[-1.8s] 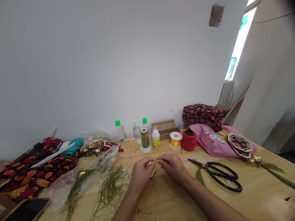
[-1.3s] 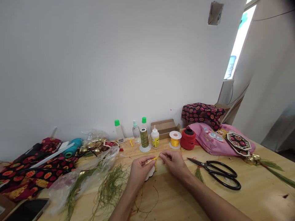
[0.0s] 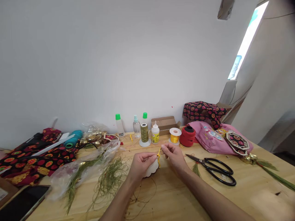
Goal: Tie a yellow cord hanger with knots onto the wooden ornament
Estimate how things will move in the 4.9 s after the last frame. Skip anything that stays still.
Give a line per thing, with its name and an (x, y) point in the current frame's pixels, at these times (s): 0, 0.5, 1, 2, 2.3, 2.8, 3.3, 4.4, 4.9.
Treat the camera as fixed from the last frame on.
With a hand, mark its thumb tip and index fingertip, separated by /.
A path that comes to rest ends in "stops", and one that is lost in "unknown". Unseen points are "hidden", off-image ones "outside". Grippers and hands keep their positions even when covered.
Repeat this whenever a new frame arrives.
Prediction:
yellow cord: (159, 153) (156, 160) (159, 156) (159, 157) (160, 157) (161, 160) (158, 156) (156, 158) (155, 160)
left hand: (157, 156)/(159, 154) (156, 156)/(157, 156) (158, 156)/(158, 154) (158, 156)/(159, 155) (160, 157)/(161, 155) (160, 159)/(162, 156) (156, 156)/(157, 155) (157, 156)/(156, 166) (159, 156)/(156, 162)
right hand: (162, 146)/(163, 151) (155, 154)/(155, 157) (158, 154)/(157, 155) (160, 152)/(161, 155) (160, 152)/(162, 154) (161, 153)/(162, 155) (162, 154)/(162, 158) (156, 161)/(151, 153) (156, 160)/(152, 153)

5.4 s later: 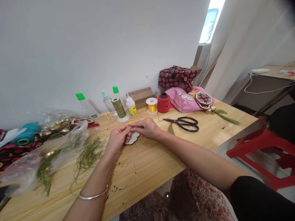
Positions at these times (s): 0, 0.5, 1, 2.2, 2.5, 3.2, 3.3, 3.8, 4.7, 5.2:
left hand: (133, 127)/(133, 131) (133, 127)/(129, 136) (133, 127)/(133, 127) (134, 126)/(132, 122) (132, 126)/(130, 126) (136, 127)/(135, 124) (136, 127)/(134, 125) (138, 128)/(136, 132) (134, 125)/(136, 126) (136, 126)/(136, 125)
right hand: (132, 129)/(128, 126) (133, 127)/(130, 125) (133, 128)/(132, 128) (135, 121)/(136, 122) (135, 117)/(137, 119) (136, 116)/(136, 119) (135, 117)/(136, 119) (137, 114)/(138, 117) stops

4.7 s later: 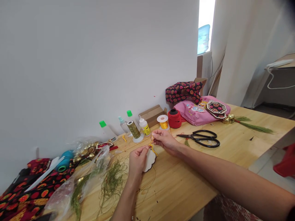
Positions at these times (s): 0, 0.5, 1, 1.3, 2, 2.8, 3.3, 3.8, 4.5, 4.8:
scalloped wooden ornament: (149, 160) (150, 160) (151, 160) (152, 162) (152, 163) (147, 163) (149, 166) (149, 165) (147, 167) (147, 166)
yellow cord: (152, 146) (152, 145) (153, 145) (155, 148) (155, 150) (147, 148) (152, 155) (149, 154) (144, 152) (144, 156)
left hand: (150, 146)/(152, 146) (152, 147)/(152, 145) (152, 147)/(153, 145) (156, 150)/(157, 147) (155, 149)/(156, 149) (146, 148)/(148, 151) (151, 150)/(155, 156) (149, 149)/(153, 152) (142, 150)/(146, 148) (143, 154)/(146, 150)
right hand: (152, 134)/(153, 136) (152, 134)/(153, 137) (153, 133)/(154, 136) (151, 136)/(153, 139) (150, 138)/(153, 139) (154, 130)/(151, 137) (148, 148)/(149, 151) (149, 145)/(149, 148) (146, 156)/(140, 150) (146, 155)/(142, 152)

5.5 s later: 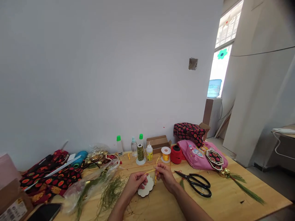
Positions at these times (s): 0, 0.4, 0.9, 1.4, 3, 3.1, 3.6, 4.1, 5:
scalloped wooden ornament: (146, 187) (145, 188) (147, 186) (144, 180) (144, 180) (144, 180) (144, 180) (144, 180) (156, 186)
yellow cord: (154, 170) (155, 178) (157, 176) (154, 179) (160, 174) (160, 174) (160, 175) (162, 175) (156, 167)
left hand: (148, 175)/(149, 177) (148, 176)/(148, 172) (149, 177)/(148, 170) (155, 180)/(157, 182) unknown
right hand: (156, 167)/(157, 169) (158, 173)/(160, 174) (159, 171)/(161, 172) (155, 173)/(156, 174) (161, 171)/(162, 172) (162, 170)/(162, 172) (162, 169)/(163, 171) (161, 169)/(162, 172) (157, 163)/(157, 165)

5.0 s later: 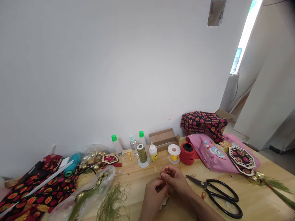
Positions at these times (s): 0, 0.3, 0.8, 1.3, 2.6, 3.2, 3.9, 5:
scalloped wooden ornament: (164, 200) (161, 199) (156, 193) (144, 189) (162, 206) (159, 201) (159, 201) (158, 195)
yellow cord: (162, 176) (161, 175) (156, 181) (159, 175) hidden (156, 187) (158, 185) (158, 180)
left hand: (169, 183)/(171, 188) (166, 182)/(166, 185) (158, 179)/(160, 182) (160, 181)/(162, 179) (164, 191)/(166, 180) (153, 188)/(158, 192) (156, 187)/(159, 195) (157, 179)/(161, 185)
right hand: (162, 174)/(163, 174) (165, 172)/(163, 162) (159, 187)/(156, 181) (160, 176)/(159, 182) (160, 189)/(157, 190) (159, 186)/(154, 187) (162, 183)/(158, 181) (162, 179)/(159, 181)

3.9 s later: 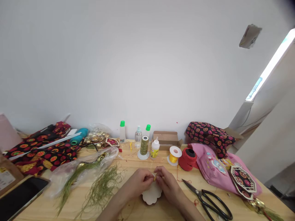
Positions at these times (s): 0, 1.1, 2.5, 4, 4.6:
yellow cord: (154, 176) (156, 171) (156, 174) (157, 172) (157, 169)
left hand: (153, 178)/(154, 187) (156, 170)/(157, 178) (155, 175)/(157, 177) (157, 170)/(157, 178) (155, 168)/(156, 175)
right hand: (159, 177)/(155, 173) (160, 172)/(157, 173) (159, 176)/(159, 174) (154, 180)/(155, 181) (162, 169)/(159, 175)

